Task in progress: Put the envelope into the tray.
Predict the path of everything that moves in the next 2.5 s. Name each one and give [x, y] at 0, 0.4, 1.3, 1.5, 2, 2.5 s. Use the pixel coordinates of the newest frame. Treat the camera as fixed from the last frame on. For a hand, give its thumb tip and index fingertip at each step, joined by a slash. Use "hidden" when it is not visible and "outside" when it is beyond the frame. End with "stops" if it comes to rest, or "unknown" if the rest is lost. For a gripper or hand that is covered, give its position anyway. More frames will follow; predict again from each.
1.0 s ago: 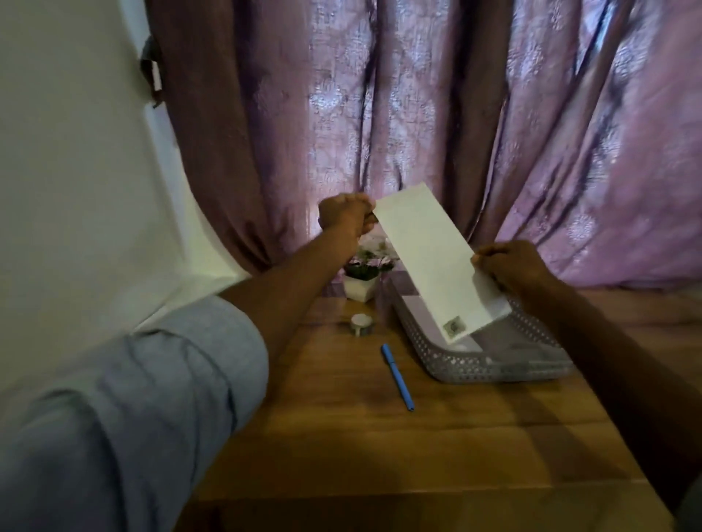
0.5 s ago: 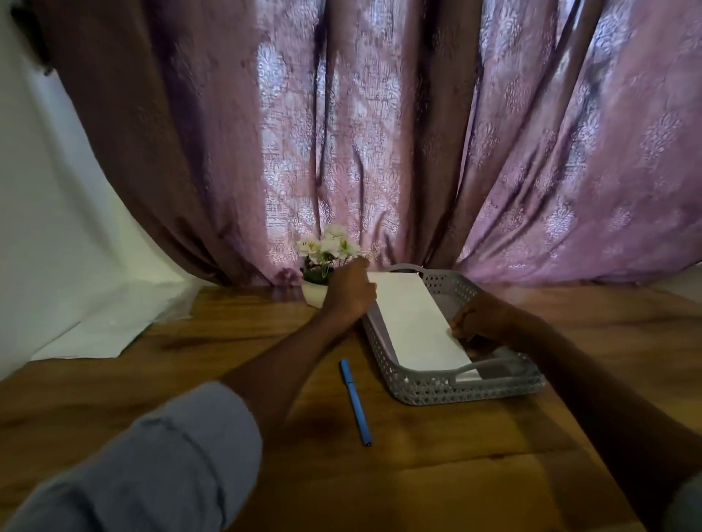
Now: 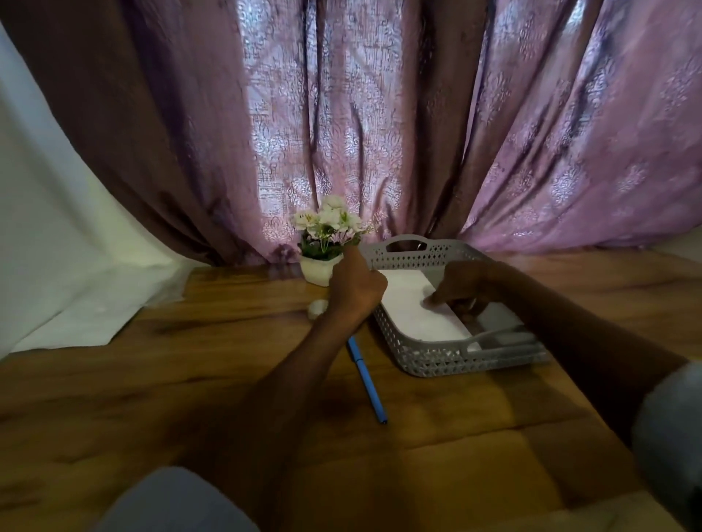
small tape roll: [317, 309] [317, 309] [318, 304] [318, 303] [272, 299] [275, 305]
left hand: [369, 275]/[359, 258] [370, 273]/[362, 256] [244, 320]/[227, 314] stops
right hand: [427, 307]/[445, 301] [425, 315]/[435, 302] [291, 309]/[313, 299] [305, 313]/[317, 310] [259, 307]/[270, 289] [337, 354]/[341, 340]

